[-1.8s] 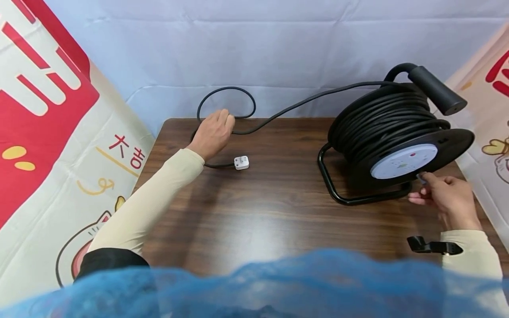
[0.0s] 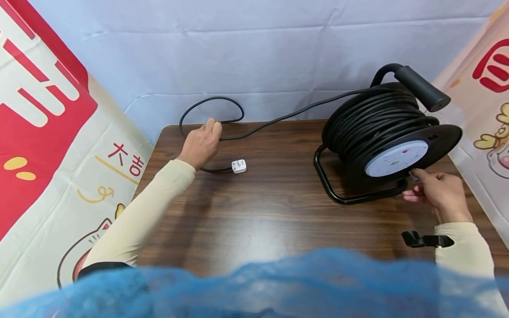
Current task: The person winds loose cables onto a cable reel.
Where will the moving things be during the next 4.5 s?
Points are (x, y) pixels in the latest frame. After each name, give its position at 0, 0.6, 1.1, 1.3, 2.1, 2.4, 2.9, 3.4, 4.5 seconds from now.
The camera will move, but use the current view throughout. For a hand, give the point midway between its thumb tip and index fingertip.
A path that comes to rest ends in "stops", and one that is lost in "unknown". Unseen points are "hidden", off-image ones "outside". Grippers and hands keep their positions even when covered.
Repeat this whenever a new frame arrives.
black cable with white plug: (215, 139) (220, 141) (223, 142) (225, 142) (221, 142) (222, 143) (215, 141) stops
left hand: (222, 131) (228, 134) (232, 135) (233, 137) (229, 136) (229, 137) (222, 134) (227, 140) (223, 140)
right hand: (418, 176) (413, 179) (408, 186) (404, 190) (402, 187) (397, 187) (397, 187) (389, 191) (384, 192)

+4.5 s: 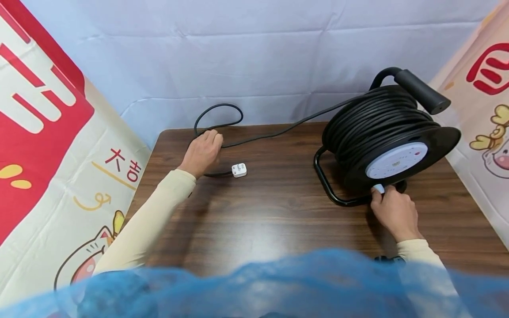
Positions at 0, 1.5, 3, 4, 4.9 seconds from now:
left hand: (223, 144) (224, 148) (225, 146) (231, 148) (233, 152)
right hand: (384, 194) (360, 195) (354, 190) (359, 182) (370, 168)

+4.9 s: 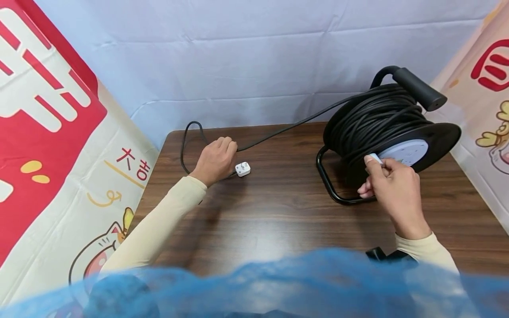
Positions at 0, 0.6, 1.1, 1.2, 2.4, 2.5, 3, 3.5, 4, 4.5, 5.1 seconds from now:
left hand: (238, 150) (244, 156) (242, 159) (243, 158) (232, 158) (233, 158) (233, 155) (237, 159) (243, 159) (245, 157) (248, 158)
right hand: (371, 165) (381, 160) (386, 152) (388, 150) (407, 139) (409, 139) (422, 133) (432, 130) (441, 130) (445, 129) (448, 129)

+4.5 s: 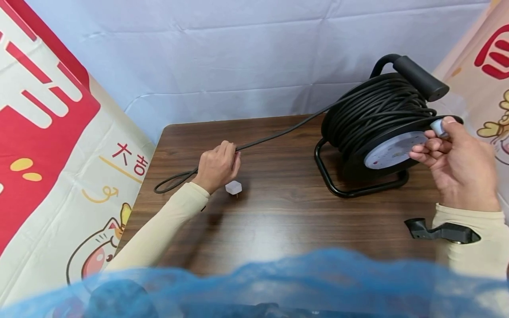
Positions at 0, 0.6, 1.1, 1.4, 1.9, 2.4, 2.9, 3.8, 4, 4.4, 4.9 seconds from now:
black cable with white plug: (229, 152) (231, 153) (237, 153) (239, 154) (244, 153) (237, 150) (238, 144) stops
left hand: (241, 152) (245, 152) (250, 152) (252, 153) (258, 153) (251, 150) (249, 144) (253, 143) stops
right hand: (446, 121) (450, 120) (456, 121) (458, 123) (459, 126) (454, 133) (451, 136) (442, 145) (437, 150) (429, 157) (417, 163)

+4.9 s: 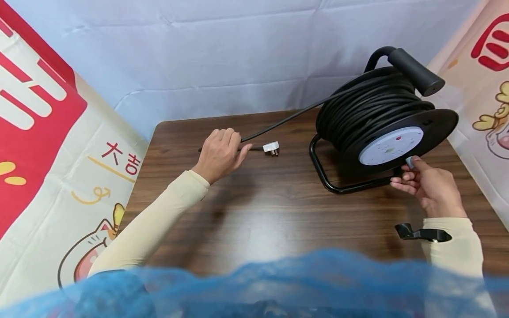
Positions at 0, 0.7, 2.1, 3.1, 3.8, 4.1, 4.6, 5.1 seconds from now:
left hand: (248, 145) (244, 143) (239, 145) (235, 142) (239, 139) (239, 138) (241, 139) (234, 140)
right hand: (413, 159) (402, 166) (377, 177) (371, 179) (363, 182) (361, 181) (357, 181) (353, 179)

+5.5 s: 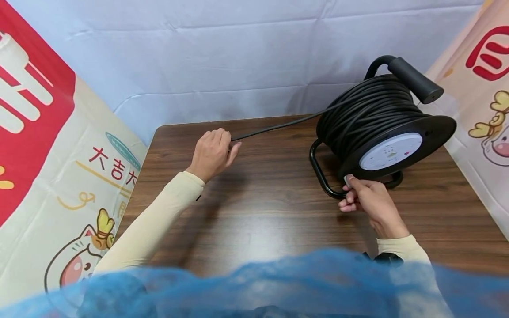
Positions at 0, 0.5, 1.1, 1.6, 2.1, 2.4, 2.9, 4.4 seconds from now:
black cable with white plug: (239, 139) (241, 139) (247, 136) (252, 133) (251, 132) (258, 134) (263, 135) (263, 138)
left hand: (238, 144) (240, 145) (247, 143) (253, 139) (253, 139) (258, 141) (264, 142) (264, 146)
right hand: (351, 182) (350, 178) (349, 175) (352, 171) (358, 163) (365, 158) (371, 154) (402, 136)

